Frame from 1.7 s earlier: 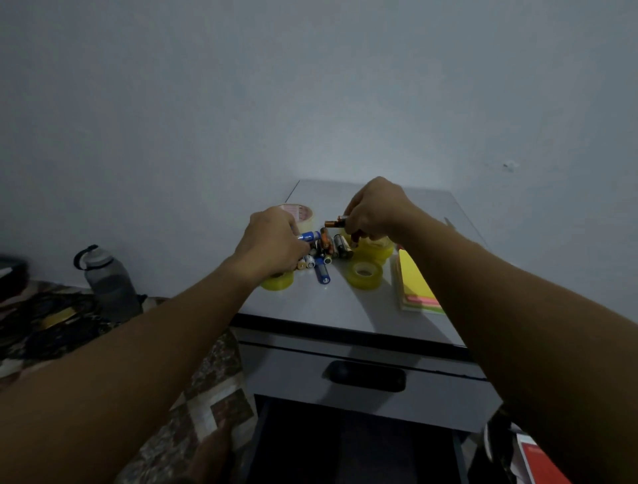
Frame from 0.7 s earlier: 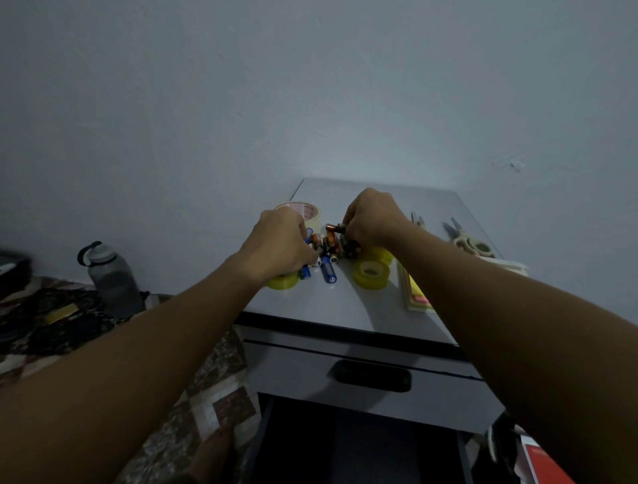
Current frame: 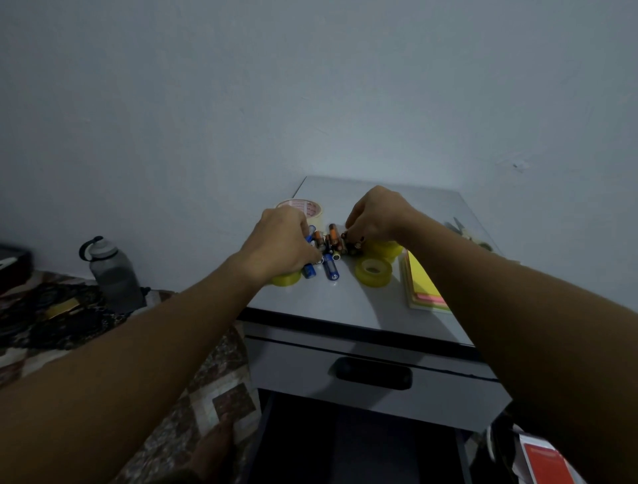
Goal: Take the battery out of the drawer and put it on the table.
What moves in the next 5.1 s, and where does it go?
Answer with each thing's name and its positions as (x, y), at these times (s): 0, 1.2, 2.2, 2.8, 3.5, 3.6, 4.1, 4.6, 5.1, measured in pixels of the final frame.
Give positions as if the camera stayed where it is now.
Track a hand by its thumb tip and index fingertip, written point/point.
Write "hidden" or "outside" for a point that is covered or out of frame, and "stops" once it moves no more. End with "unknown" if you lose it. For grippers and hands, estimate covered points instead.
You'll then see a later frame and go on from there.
dark-lined grey drawer: (359, 444) (359, 444) (359, 444) (359, 444) outside outside (364, 483) (363, 466) (365, 440)
left hand: (319, 253)/(305, 241) (327, 249)/(310, 240) (333, 337)/(327, 313) outside outside outside (323, 480)/(316, 441) (340, 474)/(330, 431) (359, 449)/(342, 404)
right hand: (349, 231)/(350, 224) (362, 227)/(360, 223) (425, 350)/(419, 324) outside outside outside outside/(412, 483) outside/(404, 448) (380, 447)/(402, 409)

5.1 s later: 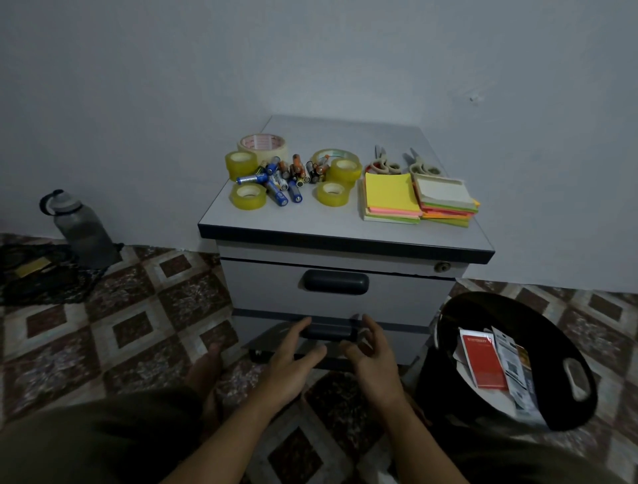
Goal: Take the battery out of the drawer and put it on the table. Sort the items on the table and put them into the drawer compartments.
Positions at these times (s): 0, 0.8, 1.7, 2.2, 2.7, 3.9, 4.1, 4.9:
dark-lined grey drawer: (331, 334) (317, 347) (317, 347) (317, 347) hidden hidden hidden hidden
grey drawer with cardboard compartments: (335, 289) (335, 289) (336, 311) (334, 311) (333, 321) (324, 349) (322, 362) (320, 374)
left hand: (325, 340)/(312, 312) (313, 320)/(283, 287) (283, 342)/(267, 302) (257, 289)/(249, 260) (233, 313)/(240, 313) (231, 341)/(247, 298) (221, 370)/(243, 325) (213, 398)/(231, 358)
right hand: (342, 338)/(362, 311) (335, 298)/(342, 288) (333, 325)/(337, 311) (403, 307)/(408, 279) (416, 347)/(409, 321) (434, 371)/(421, 333) (443, 391)/(425, 359) (443, 413)/(426, 386)

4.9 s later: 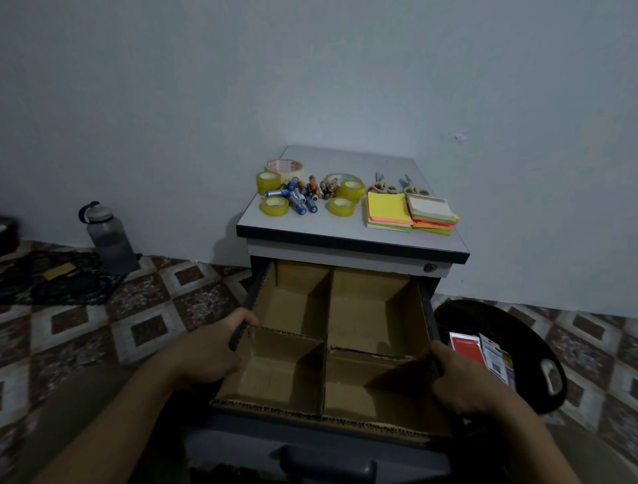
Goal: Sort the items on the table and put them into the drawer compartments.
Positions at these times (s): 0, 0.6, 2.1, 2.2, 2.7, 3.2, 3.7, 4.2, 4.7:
grey drawer with cardboard compartments: (327, 357) (327, 359) (333, 342) stops
small yellow tape roll: (268, 179) (268, 179) (268, 179) (268, 179) (270, 179) (269, 172) (289, 170) (339, 276) (359, 297)
small yellow tape roll: (352, 187) (352, 187) (352, 187) (352, 187) (348, 186) (351, 178) (373, 182) (408, 292) (396, 301)
left hand: (244, 359)/(259, 328) (262, 334)/(269, 301) (278, 168)/(273, 149) (282, 172)/(279, 152) (278, 184)/(279, 164) (275, 174)/(278, 156) (299, 175)/(305, 152) (351, 283)/(355, 259) (370, 305)/(372, 290)
right hand: (429, 379)/(415, 359) (416, 371)/(411, 339) (364, 174)/(362, 160) (354, 176)/(355, 161) (343, 188)/(344, 174) (346, 183)/(348, 165) (362, 189)/(363, 167) (397, 298)/(396, 271) (387, 302)/(385, 286)

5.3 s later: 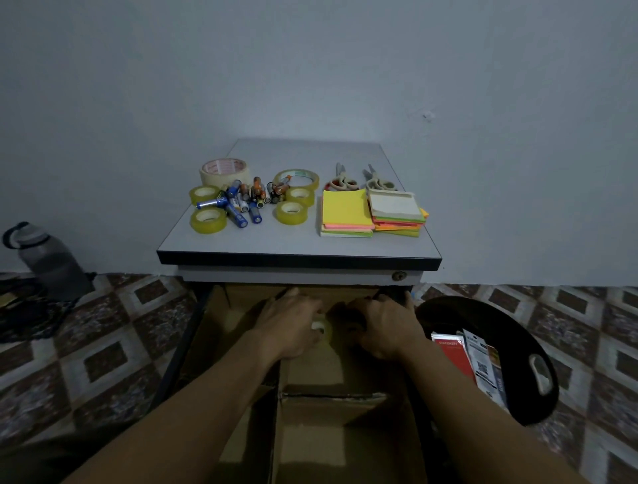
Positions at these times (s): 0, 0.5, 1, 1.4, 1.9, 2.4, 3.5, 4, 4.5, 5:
bunch of blue batteries: (225, 209) (225, 209) (225, 209) (225, 209) (225, 209) (225, 209) (225, 209) (238, 219) (233, 218) (239, 216)
left hand: (324, 329)/(324, 314) (300, 336)/(324, 323) (300, 341)/(318, 323) (318, 333)/(326, 324) (270, 308)/(277, 288) (205, 201)/(206, 185) (221, 191)/(235, 187) (241, 211)/(252, 207) (234, 219)/(255, 214) (245, 223)/(259, 214)
right hand: (350, 328)/(347, 305) (364, 336)/(352, 322) (363, 337)/(354, 321) (359, 336)/(345, 313) (348, 331)/(337, 316) (292, 195)/(288, 179) (278, 194)/(272, 188) stops

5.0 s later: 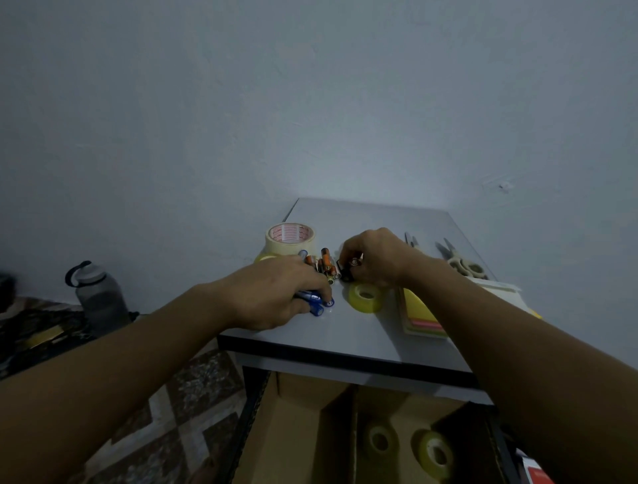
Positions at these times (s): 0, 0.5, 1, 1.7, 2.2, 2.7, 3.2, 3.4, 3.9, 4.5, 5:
bunch of blue batteries: (312, 300) (315, 298) (316, 289) (309, 283) (294, 283) (272, 463) outside outside outside stops
copper and black battery: hidden (345, 270) (349, 260) (353, 252) (373, 260) (383, 374) (374, 477) outside outside outside outside
left hand: (315, 306)/(331, 297) (317, 300)/(330, 294) (320, 293)/(331, 285) (314, 292)/(328, 280) (301, 286)/(315, 270) (283, 448)/(287, 427) outside outside outside outside (218, 454)/(248, 453)
right hand: (349, 269)/(340, 261) (348, 267)/(341, 265) (348, 267)/(344, 262) (351, 253)/(345, 251) (365, 249)/(373, 238) (371, 363)/(389, 355) (364, 472)/(371, 458) outside/(373, 475) outside/(388, 477) outside outside

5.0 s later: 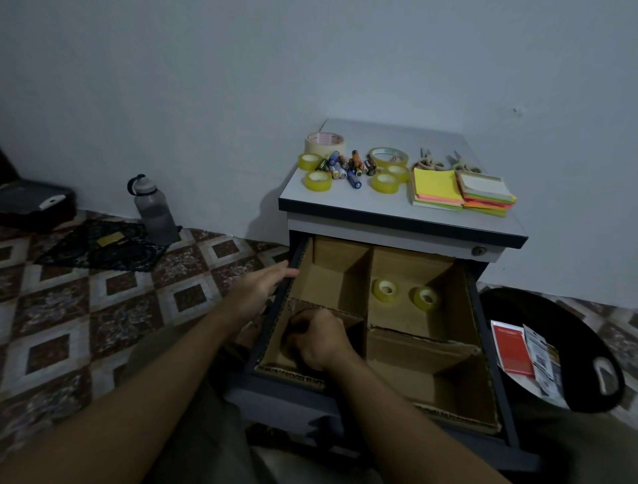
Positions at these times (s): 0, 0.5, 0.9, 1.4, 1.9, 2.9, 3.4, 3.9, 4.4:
blue battery: (334, 159) (334, 159) (334, 159) (334, 159) (336, 157) (339, 155) (339, 148) (341, 155) (334, 295)
orange battery: (356, 159) (356, 159) (356, 159) (356, 159) (356, 160) (367, 152) (372, 148) (386, 147) (393, 205)
left hand: (286, 262)/(303, 269) (281, 256)/(302, 270) (288, 232)/(296, 232) (326, 154)/(325, 141) (330, 166)/(337, 150) (344, 166)/(346, 158) (341, 158)/(344, 147) (342, 163)/(349, 148) (333, 303)/(343, 286)
right hand: (294, 339)/(291, 326) (292, 350)/(290, 322) (321, 306)/(316, 301) (384, 156)/(382, 144) (361, 170)/(348, 148) (368, 163)/(359, 148) (374, 158)/(364, 142) (390, 159)/(377, 139) (397, 218)/(383, 197)

